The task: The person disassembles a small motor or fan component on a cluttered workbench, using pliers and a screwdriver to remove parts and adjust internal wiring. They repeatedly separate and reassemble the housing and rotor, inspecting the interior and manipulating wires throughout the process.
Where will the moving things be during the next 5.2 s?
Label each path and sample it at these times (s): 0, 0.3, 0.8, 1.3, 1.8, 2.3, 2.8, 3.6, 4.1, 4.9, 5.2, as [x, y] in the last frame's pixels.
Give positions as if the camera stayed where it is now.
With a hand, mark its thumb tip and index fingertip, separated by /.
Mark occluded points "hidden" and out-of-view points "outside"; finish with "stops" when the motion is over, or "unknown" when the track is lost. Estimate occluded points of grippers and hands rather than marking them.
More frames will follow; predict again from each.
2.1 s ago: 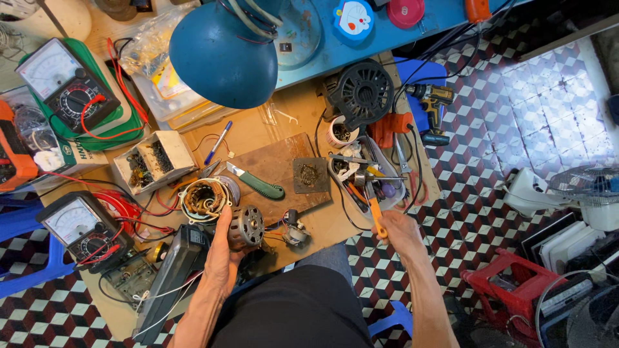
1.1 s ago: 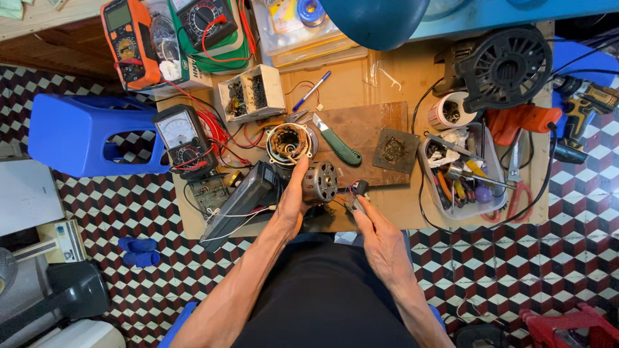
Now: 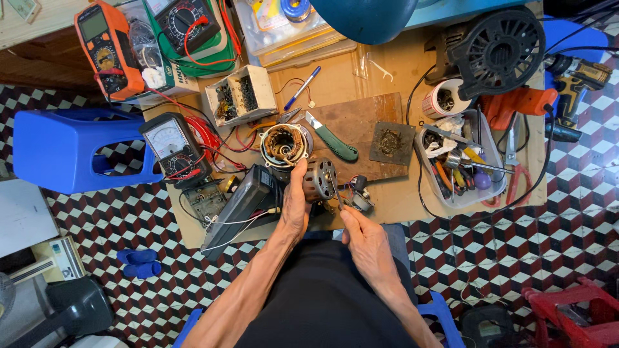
round perforated metal motor end cap: [320, 181] [322, 180] [328, 177] [329, 178] [329, 178] [348, 198] [337, 185] [317, 172] [319, 169] [319, 164] [320, 163]
metal file with orange handle: [339, 200] [344, 198] [347, 190] [354, 184] [351, 188] [380, 152] [390, 196] [347, 179] [342, 172] [353, 204] [355, 189]
open motor body with copper windings: [285, 146] [285, 146] [285, 146] [285, 146] [285, 146] [294, 154] [267, 145] stops
left hand: [298, 164]/[321, 170] [300, 167]/[323, 170] [308, 168]/[319, 160] [313, 170]/[323, 167] [312, 169]/[324, 171] [330, 183]/[347, 191] [317, 170]/[338, 175] [290, 152]/[316, 158] [294, 145]/[321, 154] [295, 147]/[319, 139] [295, 146]/[319, 139]
right hand: [345, 214]/[339, 207] [350, 213]/[349, 207] [355, 216]/[356, 207] [366, 197]/[373, 203] [363, 213]/[363, 207] [391, 166]/[395, 171] [398, 210]/[391, 208] [355, 178]/[366, 189] [348, 174]/[356, 191] [335, 176]/[336, 192] [336, 171]/[341, 187]

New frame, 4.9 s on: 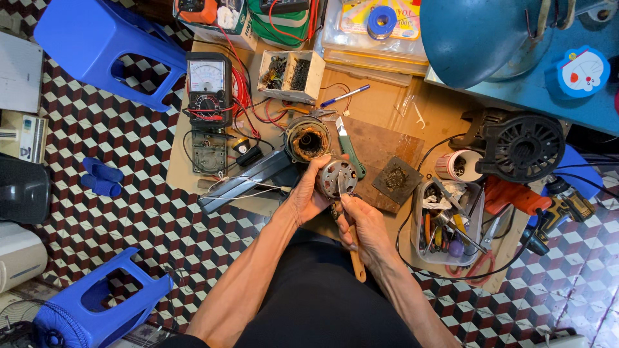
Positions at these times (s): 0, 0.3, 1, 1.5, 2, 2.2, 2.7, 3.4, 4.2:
round perforated metal motor end cap: [338, 179] [338, 178] [341, 177] [344, 178] [366, 202] [367, 202] [345, 179] [334, 183] [330, 188]
metal file with orange handle: [350, 227] [358, 215] [353, 223] [347, 224] [336, 243] [408, 235] [344, 116] [328, 115] [359, 191]
open motor body with copper windings: [308, 140] [308, 140] [308, 140] [308, 140] [326, 156] [331, 155] [319, 134] [322, 142] [330, 153]
left hand: [326, 155]/[347, 157] [326, 153]/[346, 158] [325, 156]/[345, 155] [327, 160]/[344, 154] [354, 186]/[368, 172] [358, 186]/[371, 175] [328, 168]/[342, 161] [321, 162]/[314, 147] [327, 174]/[338, 172]
right hand: [346, 196]/[340, 210] [349, 192]/[345, 208] [351, 192]/[343, 202] [350, 192]/[340, 202] [337, 204]/[326, 220] [419, 205]/[398, 207] [330, 120]/[334, 119] [322, 116]/[325, 116] [354, 191]/[348, 174]

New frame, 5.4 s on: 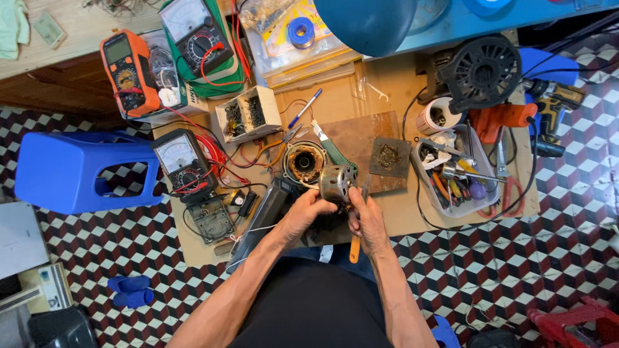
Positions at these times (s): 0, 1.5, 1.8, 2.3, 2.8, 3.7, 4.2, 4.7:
round perforated metal motor end cap: [337, 184] [357, 199] [359, 209] [359, 205] [359, 207] [374, 179] [381, 172] [378, 167]
metal file with orange handle: [359, 224] [390, 229] [394, 239] [386, 218] [388, 218] [421, 200] [425, 190] [424, 176]
left hand: [334, 205]/[342, 196] [337, 197]/[342, 191] [339, 195]/[345, 191] [337, 198]/[338, 193] [333, 196]/[338, 195] [341, 194]/[349, 186] [360, 192]/[358, 185] [365, 188]/[360, 180]
right hand: [355, 191]/[346, 198] [364, 220]/[375, 186] [368, 217]/[372, 204] [358, 213]/[369, 205] [360, 215]/[370, 209] [382, 172]/[394, 167] [398, 158]/[407, 174] [392, 154]/[392, 157]

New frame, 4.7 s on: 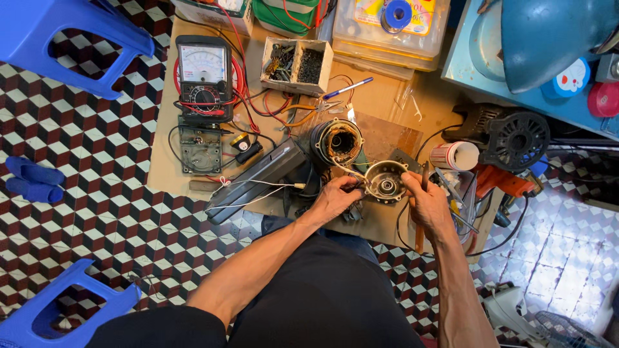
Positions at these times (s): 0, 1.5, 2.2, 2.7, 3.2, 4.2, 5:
round perforated metal motor end cap: [387, 182] [360, 183] [361, 172] [345, 181] [340, 187] [332, 191] [331, 194]
metal file with orange handle: [423, 208] [390, 194] [402, 194] [377, 211] [364, 195] [362, 200] [389, 209]
left hand: [360, 193]/[357, 183] [356, 181]/[348, 175] [358, 185]/[350, 177] [344, 201]/[345, 195] [324, 203]/[325, 193] [321, 168]/[340, 183] [324, 172]/[345, 192]
right hand: [407, 177]/[402, 178] [370, 188]/[379, 176] [391, 157]/[376, 170] [352, 200]/[352, 174] [336, 203]/[355, 170] [371, 208]/[365, 199] [389, 224]/[386, 209]

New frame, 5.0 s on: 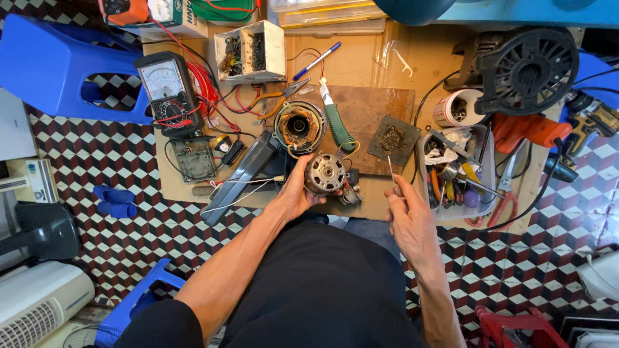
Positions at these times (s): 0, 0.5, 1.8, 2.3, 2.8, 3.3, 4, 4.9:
round perforated metal motor end cap: [326, 174] [321, 176] [320, 177] [321, 178] [321, 180] [321, 180] [323, 181] [337, 180]
metal file with orange handle: [394, 179] [367, 191] [364, 185] [361, 186] [357, 189] [355, 189] [350, 194] [369, 212]
left hand: [312, 151]/[342, 169] [311, 153]/[340, 168] [311, 155]/[337, 171] [311, 154]/[338, 171] [312, 155]/[340, 173] [312, 156]/[339, 173] [312, 158]/[340, 173] [316, 169]/[333, 160]
right hand: [393, 197]/[393, 180] [370, 200]/[366, 186] [371, 192]/[365, 181] [367, 192]/[361, 182] [364, 198]/[360, 184] [362, 199]/[357, 185] [357, 201]/[352, 188] [352, 192]/[364, 180]

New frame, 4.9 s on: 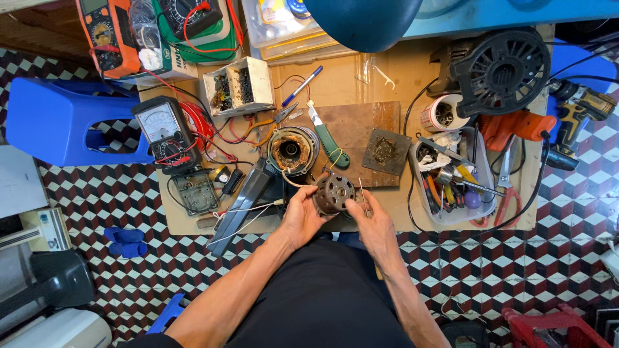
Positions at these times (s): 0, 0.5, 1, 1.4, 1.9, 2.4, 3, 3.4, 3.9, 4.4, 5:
round perforated metal motor end cap: [335, 194] [333, 193] [325, 188] [337, 179] [344, 187] [335, 188] [340, 177] [335, 184] [330, 198] stops
metal file with orange handle: [369, 222] [377, 223] [369, 227] [372, 231] [376, 208] [371, 206] [386, 174] [354, 192] [347, 203] [345, 206] [346, 210]
left hand: [313, 186]/[329, 176] [310, 188]/[322, 178] [303, 189]/[315, 182] [314, 180]/[322, 168] [320, 184]/[332, 171] [316, 171]/[336, 173] [327, 162]/[341, 160] [322, 170]/[330, 160] [318, 184]/[327, 172] stops
right hand: [350, 205]/[361, 192] [354, 204]/[360, 191] [355, 209]/[350, 205] [360, 209]/[360, 204] [362, 176]/[352, 180] [352, 183]/[349, 174] [387, 183]/[382, 180] [355, 198]/[358, 177] [345, 208]/[351, 187] stops

